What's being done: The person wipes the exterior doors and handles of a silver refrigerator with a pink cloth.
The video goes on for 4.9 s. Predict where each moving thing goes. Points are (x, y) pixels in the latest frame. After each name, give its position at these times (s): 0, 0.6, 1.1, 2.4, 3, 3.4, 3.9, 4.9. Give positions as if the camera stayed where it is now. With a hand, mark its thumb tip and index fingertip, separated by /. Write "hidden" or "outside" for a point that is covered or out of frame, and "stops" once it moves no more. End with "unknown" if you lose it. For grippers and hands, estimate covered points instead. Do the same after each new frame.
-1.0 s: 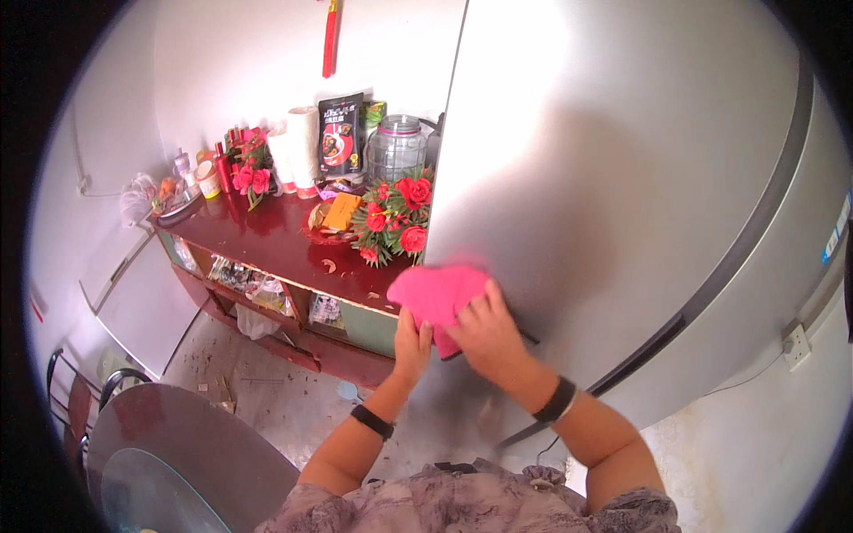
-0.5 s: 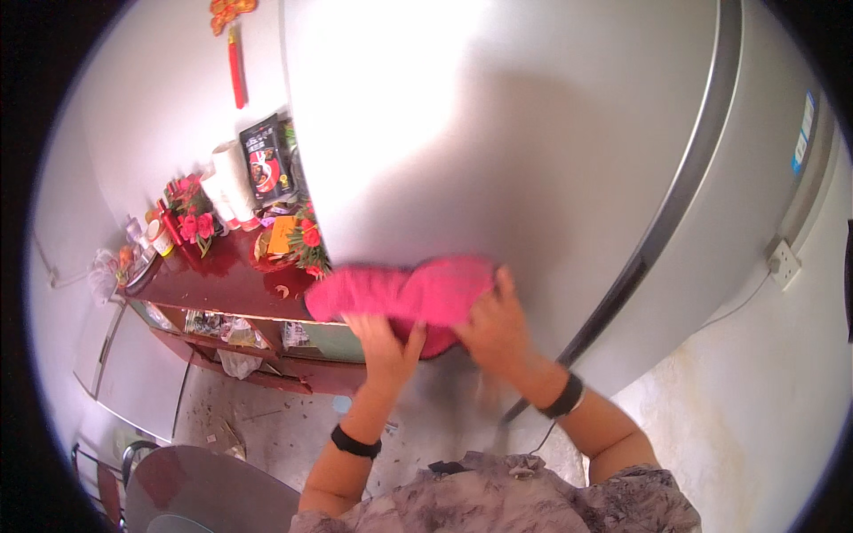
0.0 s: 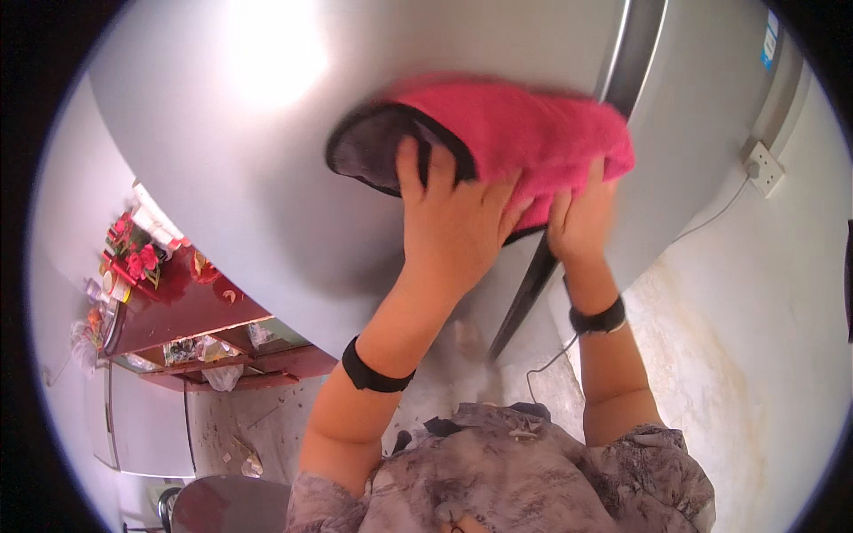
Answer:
pink cleaning cloth with black trim: (482, 144) (479, 304) (569, 150) (577, 141) (516, 307) (519, 309) (579, 224) outside
left hand: (511, 201)/(498, 165) (452, 333)/(454, 325) (558, 205)/(566, 184) (569, 191)/(581, 168) (497, 330)/(507, 316) (499, 334)/(506, 320) (547, 286)/(552, 253) (653, 23)/outside
right hand: (547, 185)/(572, 145) (497, 323)/(512, 302) (592, 165)/(626, 130) (610, 157)/(623, 112) (516, 324)/(523, 299) (523, 327)/(524, 312) (568, 237)/(568, 216) unknown

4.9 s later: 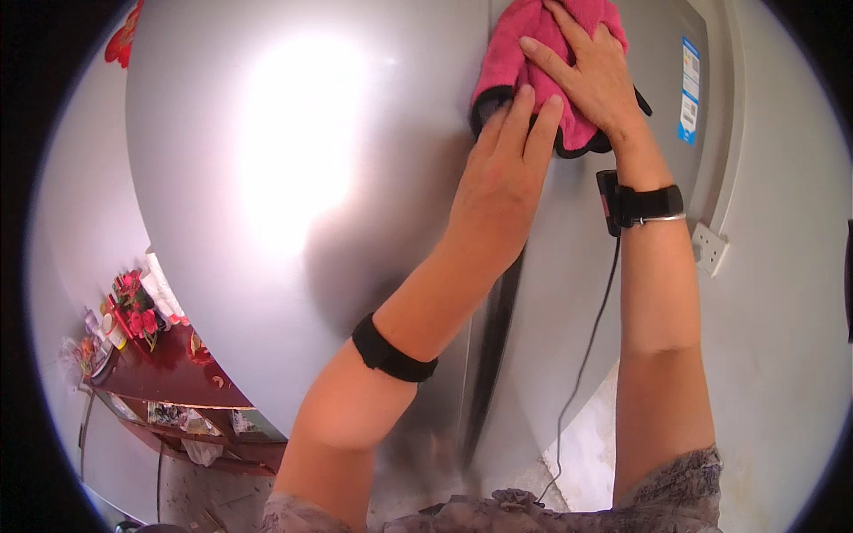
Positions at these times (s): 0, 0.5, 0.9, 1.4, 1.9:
pink cleaning cloth with black trim: (546, 73) (524, 297) (433, 18) (396, 260) (292, 31)
left hand: (531, 164)/(564, 111) (488, 367)/(507, 344) (435, 146)/(459, 82) (363, 339)/(364, 316) (283, 140)/(252, 87)
right hand: (533, 57)/(555, 13) (526, 301)/(526, 284) (433, 13)/outside (380, 303)/(389, 233) (290, 36)/outside

